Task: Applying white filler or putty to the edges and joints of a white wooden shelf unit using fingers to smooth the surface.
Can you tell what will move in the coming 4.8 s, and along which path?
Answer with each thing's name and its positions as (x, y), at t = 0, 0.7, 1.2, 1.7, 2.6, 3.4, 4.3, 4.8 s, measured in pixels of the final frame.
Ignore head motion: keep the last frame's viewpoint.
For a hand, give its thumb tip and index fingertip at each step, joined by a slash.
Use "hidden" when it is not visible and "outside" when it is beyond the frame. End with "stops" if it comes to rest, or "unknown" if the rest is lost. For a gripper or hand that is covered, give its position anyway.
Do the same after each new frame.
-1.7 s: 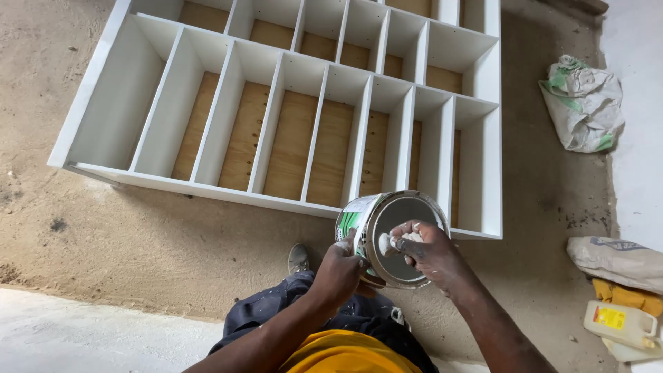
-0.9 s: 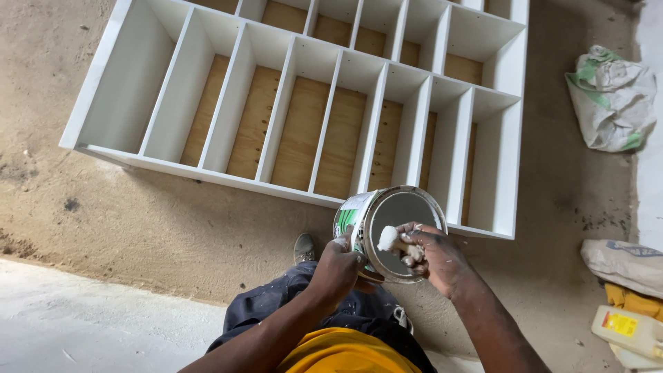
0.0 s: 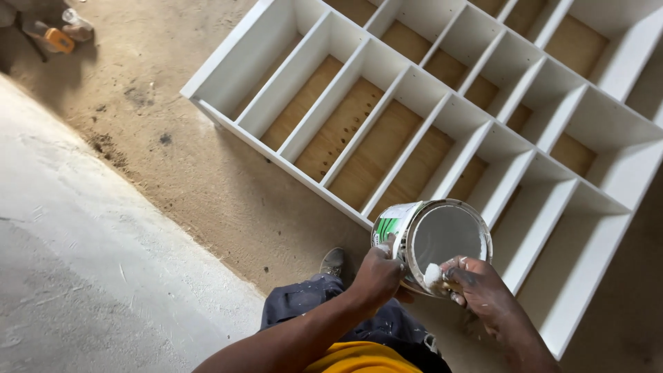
open paint can with green and white label: (433, 247) (478, 235) (549, 262) (567, 272) (567, 281) (562, 281) (541, 275) (536, 274)
paint-soaked white cloth wad: (438, 277) (488, 258) (562, 273) (577, 283) (556, 295) (569, 280) (545, 284) (570, 286)
left hand: (406, 266)/(418, 259) (462, 270)/(471, 256) (536, 296)/(517, 274) (551, 311)/(528, 285) (564, 317)/(554, 309) (565, 320)/(523, 284) (533, 306)/(495, 271) (521, 306)/(487, 268)
right hand: (441, 267)/(439, 272) (498, 256)/(493, 253) (565, 281)/(566, 264) (589, 291)/(576, 270) (555, 305)/(545, 290) (573, 293)/(563, 277) (547, 301)/(544, 277) (566, 296)/(553, 282)

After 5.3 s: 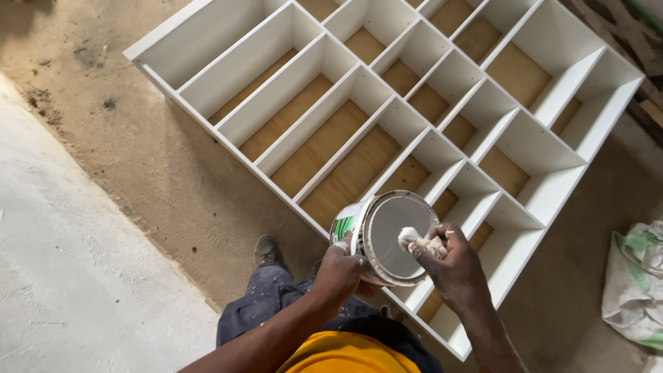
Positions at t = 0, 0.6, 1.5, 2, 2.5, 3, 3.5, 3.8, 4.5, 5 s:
open paint can with green and white label: (387, 238) (389, 236) (392, 239) (386, 239) (381, 240) (383, 240) (389, 243) (393, 246) (386, 247) (376, 248)
paint-soaked white cloth wad: (416, 241) (425, 245) (396, 250) (399, 238) (398, 242) (397, 241) (398, 231) (397, 235) (392, 243) (386, 251)
right hand: (412, 247)/(426, 244) (427, 242)/(427, 232) (399, 235)/(392, 237) (400, 241)/(404, 232) (399, 248)/(400, 238) (390, 246)/(395, 229) (408, 243)/(407, 244) (412, 243)/(411, 244) (398, 235)/(398, 246) (393, 247)/(388, 250)

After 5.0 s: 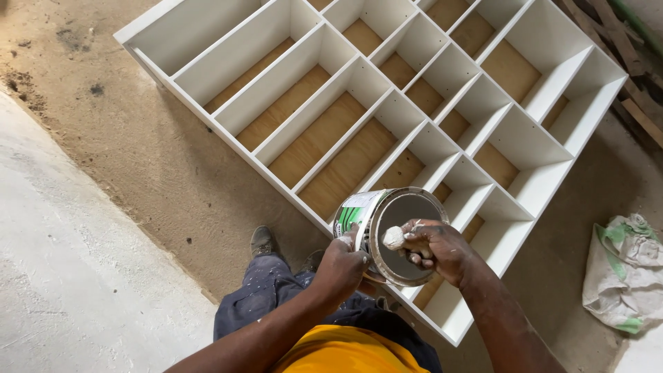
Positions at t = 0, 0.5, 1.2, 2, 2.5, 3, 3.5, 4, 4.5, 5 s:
open paint can with green and white label: (392, 235) (387, 237) (384, 242) (381, 239) (381, 234) (390, 234) (389, 232) (385, 211) (364, 157) (366, 156)
paint-soaked white cloth wad: (399, 239) (395, 253) (391, 252) (403, 252) (405, 243) (386, 241) (390, 238) (408, 223) (383, 182) (383, 173)
left hand: (371, 259)/(356, 224) (365, 262)/(352, 227) (361, 270)/(349, 233) (357, 267)/(343, 231) (359, 260)/(344, 226) (368, 256)/(355, 222) (371, 252)/(353, 220) (366, 231)/(355, 206) (343, 165)/(348, 163) (354, 160)/(349, 157)
right hand: (405, 235)/(401, 238) (400, 240)/(402, 250) (396, 243)/(388, 247) (405, 234)/(395, 241) (407, 228)/(396, 235) (396, 235)/(395, 237) (395, 226)/(391, 232) (414, 205)/(409, 214) (392, 181)/(388, 180) (390, 175)/(389, 174)

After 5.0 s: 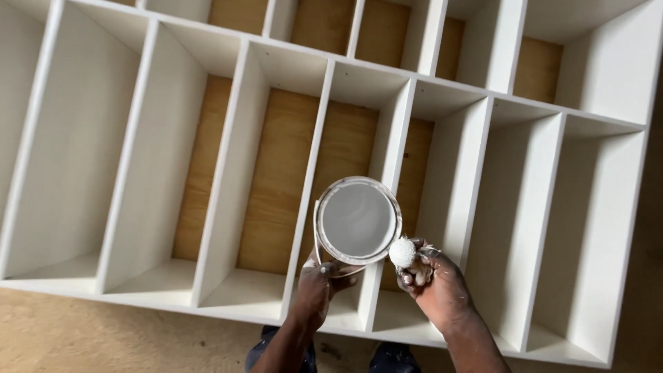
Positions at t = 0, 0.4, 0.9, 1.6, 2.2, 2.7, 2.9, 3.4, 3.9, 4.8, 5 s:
open paint can with green and white label: (357, 224) (349, 190) (346, 172) stops
paint-soaked white cloth wad: (405, 254) (411, 226) (421, 194) (418, 135) (420, 109) (414, 108) (400, 171) (422, 79) (406, 180) (405, 149) (397, 183)
left hand: (345, 261)/(332, 241) (346, 223)/(338, 211) (368, 246)/(357, 238) (361, 233)/(360, 217) (374, 216)/(372, 202) (371, 209)/(373, 199) (369, 207)/(369, 195) (369, 203)/(368, 192) (365, 201)/(365, 190) (358, 211)/(358, 207) (352, 224)/(355, 220)
right hand: (420, 254)/(415, 246) (422, 234)/(416, 217) (428, 206)/(424, 188) (422, 136)/(420, 130) (424, 107)/(420, 105) (413, 106)/(411, 105) (397, 171)/(392, 173) (421, 79)/(421, 76) (408, 182)/(405, 180) (400, 151)/(403, 150) (395, 184)/(395, 183)

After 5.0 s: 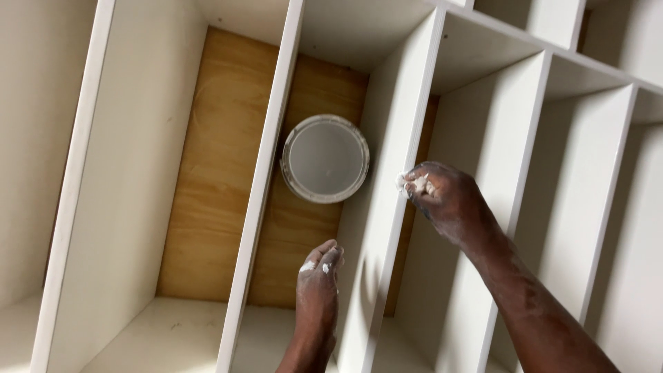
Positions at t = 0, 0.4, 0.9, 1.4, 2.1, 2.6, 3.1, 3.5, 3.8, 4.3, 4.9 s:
paint-soaked white cloth wad: (410, 184) (387, 296) outside outside outside outside outside outside outside (383, 327) (446, 101)
left hand: (335, 253)/(337, 242) (296, 301)/(301, 289) (283, 347)/(287, 317) (298, 370)/(298, 342) outside outside outside outside outside outside (388, 284)/(375, 258)
right hand: (407, 186)/(406, 185) (383, 304)/(380, 291) outside outside outside outside outside outside outside (381, 341)/(395, 316) (456, 107)/(452, 93)

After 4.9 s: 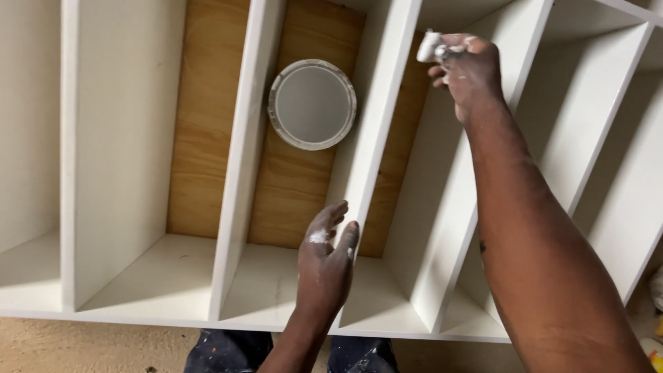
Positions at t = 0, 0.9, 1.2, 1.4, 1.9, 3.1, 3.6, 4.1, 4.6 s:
paint-soaked white cloth wad: (433, 48) (380, 211) (321, 169) (315, 132) hidden (303, 127) (303, 126) (307, 116) hidden
left hand: (352, 224)/(346, 203) (307, 255)/(310, 243) (292, 264)/(296, 249) (295, 241)/(298, 225) (290, 223)/(293, 206) (292, 215)/(296, 206) (292, 214)/(297, 205) (289, 213)/(293, 203) (288, 214)/(291, 202)
right hand: (441, 54)/(439, 39) (396, 195)/(380, 203) (323, 174)/(326, 162) (312, 137)/(318, 130) (319, 96)/(320, 93) (302, 122)/(301, 120) (319, 130)/(312, 116) (306, 121)/(314, 113) (315, 98)/(312, 109)

